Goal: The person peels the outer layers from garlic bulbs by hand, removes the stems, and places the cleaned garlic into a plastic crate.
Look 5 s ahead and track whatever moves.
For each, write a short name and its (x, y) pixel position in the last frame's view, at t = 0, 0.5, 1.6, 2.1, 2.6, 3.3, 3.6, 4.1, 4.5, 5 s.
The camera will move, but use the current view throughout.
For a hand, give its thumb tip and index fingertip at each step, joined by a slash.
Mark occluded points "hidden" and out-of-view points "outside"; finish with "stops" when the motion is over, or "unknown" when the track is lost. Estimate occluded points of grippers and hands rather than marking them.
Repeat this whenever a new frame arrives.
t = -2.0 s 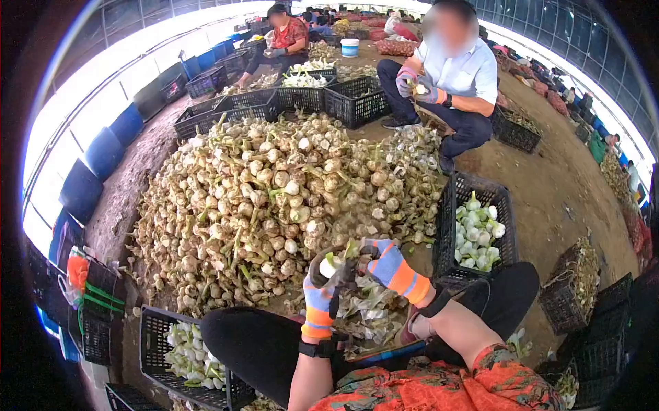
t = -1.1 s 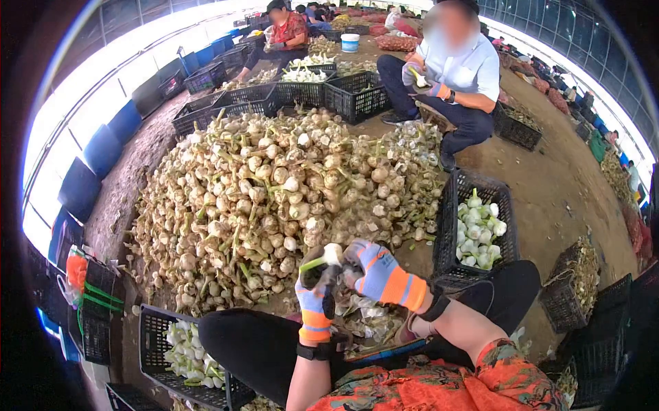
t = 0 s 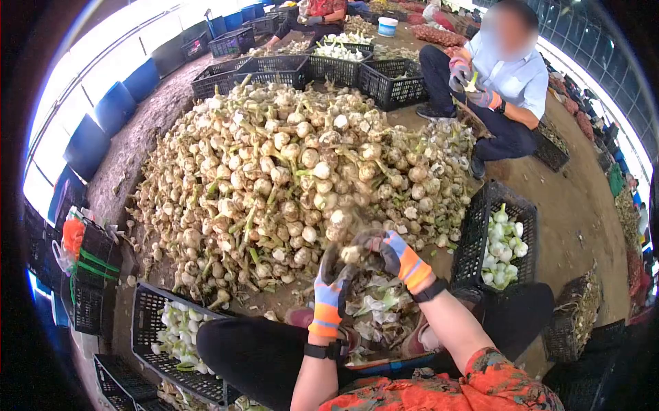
garlic bulb with thin pale stem: (352, 254) (373, 275) (380, 278) (388, 285) (388, 288) (379, 279) (379, 281) (459, 256) hidden hidden
garlic bulb with short stem: hidden hidden hidden hidden hidden hidden hidden hidden (411, 214) (386, 267)
left hand: (346, 270)/(334, 248) (376, 282)/(365, 258) (382, 294)/(375, 265) (379, 286)/(379, 266) (398, 299)/(387, 266) (374, 278)/(371, 263) (361, 281)/(369, 265) (363, 271)/(360, 260) (366, 265)/(355, 256) (395, 277)/(382, 254)
right hand: (371, 242)/(362, 237) (386, 273)/(380, 257) (420, 277)/(405, 262) (411, 278)/(406, 262) (421, 262)/(418, 253) (399, 293)/(403, 272) (413, 272)/(420, 255) (467, 252)/(465, 246) (407, 232)/(404, 218) (407, 265)/(402, 250)

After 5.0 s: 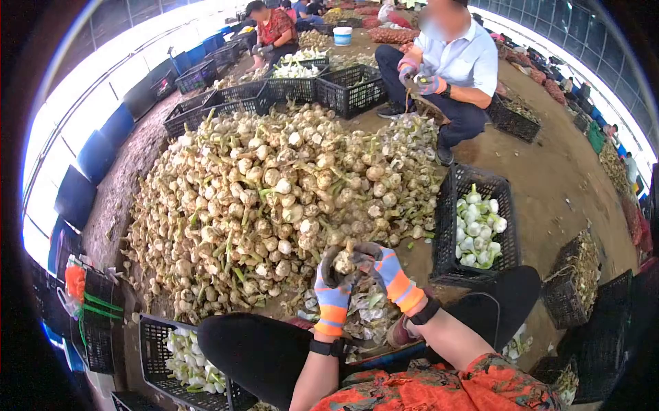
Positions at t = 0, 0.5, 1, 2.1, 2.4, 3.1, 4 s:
garlic bulb with short stem: (344, 262) (342, 270) (349, 271) (349, 278) (354, 290) (349, 271) (332, 269)
left hand: (353, 270)/(336, 250) (358, 281)/(333, 259) (358, 281)/(340, 260) (365, 290)/(346, 257) (377, 303)/(355, 259) (343, 281)/(335, 272) (315, 276)/(316, 263)
right hand: (363, 257)/(358, 245) (363, 269)/(359, 252) (372, 269)/(367, 250) (387, 267)/(383, 251) (373, 286)/(368, 271) (372, 268)/(375, 246) (385, 252)/(382, 241)

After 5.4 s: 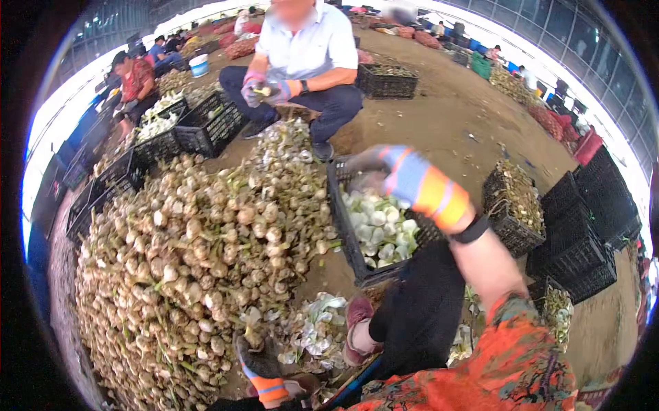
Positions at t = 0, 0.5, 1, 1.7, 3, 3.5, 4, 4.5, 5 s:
large garlic bulb: (253, 337) hidden hidden hidden (224, 366) (195, 398) (225, 379) (239, 357) (240, 359)
left hand: (240, 340)/(242, 326) (254, 324)/(256, 315) (273, 308)/(277, 301) (273, 319)/(270, 310) (211, 372)/(209, 361) (210, 406)/(174, 396) (242, 377)/(205, 369) (248, 374)/(221, 353) (245, 370)/(226, 348)
right hand: (368, 184)/(355, 165) (387, 223)/(389, 223) (404, 235)/(401, 233) (375, 266)/(370, 262) unknown

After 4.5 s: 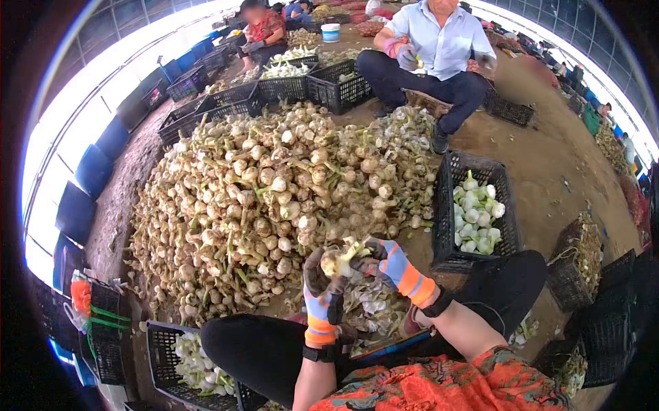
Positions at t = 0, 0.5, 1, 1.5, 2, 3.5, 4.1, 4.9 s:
large garlic bulb: (335, 262) (335, 263) (337, 266) (334, 266) (341, 273) (326, 261) (331, 266) (375, 270)
left hand: (341, 274)/(321, 251) (338, 272)/(324, 251) (349, 272)/(326, 250) (343, 271)/(329, 254) (361, 284)/(333, 249) (328, 268)/(316, 260) (308, 269)/(323, 255) (336, 255)/(353, 244)
right hand: (364, 266)/(361, 243) (374, 254)/(372, 241) (354, 261)/(356, 248) (358, 267)/(360, 248) (359, 271)/(347, 255) (348, 280)/(351, 262) (377, 255)/(381, 239) (397, 254)/(382, 252)

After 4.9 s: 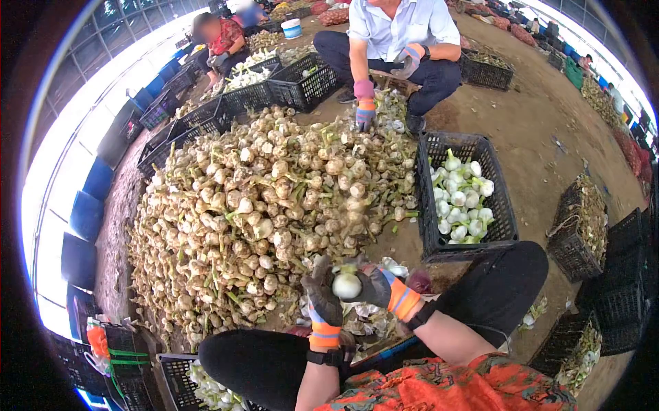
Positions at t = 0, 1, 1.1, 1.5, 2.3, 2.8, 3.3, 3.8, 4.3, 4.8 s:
garlic bulb with long stem: hidden (302, 269) (307, 273) (303, 284) (295, 287) (299, 286) (302, 285) (307, 290) (316, 305) (297, 285)
left hand: (301, 279)/(320, 261) (304, 278)/(287, 263) (309, 282)/(288, 268) (312, 292)/(288, 281) (299, 295)/(281, 284) (301, 298)/(285, 287) (297, 297)/(288, 281) (309, 303)/(299, 283) (333, 313)/(310, 280) (292, 297)/(287, 287)
right hand: (368, 265)/(352, 264) (327, 261)/(320, 256) (328, 263)/(321, 254) (316, 276)/(310, 266) (322, 288)/(311, 276) (328, 281)/(321, 267) (340, 275)/(336, 253) (344, 266)/(340, 252) (332, 303)/(321, 286) (320, 285)/(320, 264)

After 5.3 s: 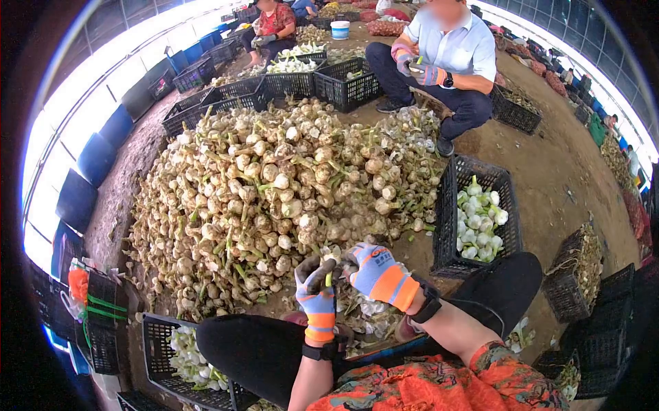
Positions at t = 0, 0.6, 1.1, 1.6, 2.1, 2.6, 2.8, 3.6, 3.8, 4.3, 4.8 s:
garlic bulb with long stem: (331, 263) (334, 267) (299, 271) hidden hidden hidden hidden hidden hidden hidden hidden
garlic bulb with thick green stem: hidden hidden hidden hidden (322, 260) (316, 268) (321, 264) (323, 278) (318, 269) (306, 270) (478, 263)
left hand: (331, 274)/(326, 263) (316, 273)/(314, 262) (278, 269)/(287, 257) (238, 285)/(241, 267) (330, 267)/(310, 248) (320, 280)/(307, 257) (311, 272)/(317, 256) (337, 286)/(313, 255) (316, 277)/(296, 260) (286, 276)/(291, 261) (358, 251)/(358, 236)
right hand: (347, 270)/(349, 253) (357, 257)/(364, 241) (356, 268)/(353, 258) (393, 214)/(396, 215) (331, 254)/(327, 244) (355, 265)/(344, 247) (356, 270)/(349, 249) (342, 280)/(339, 261) (340, 279)/(343, 258) (364, 264)/(370, 259) (411, 260)/(415, 257)

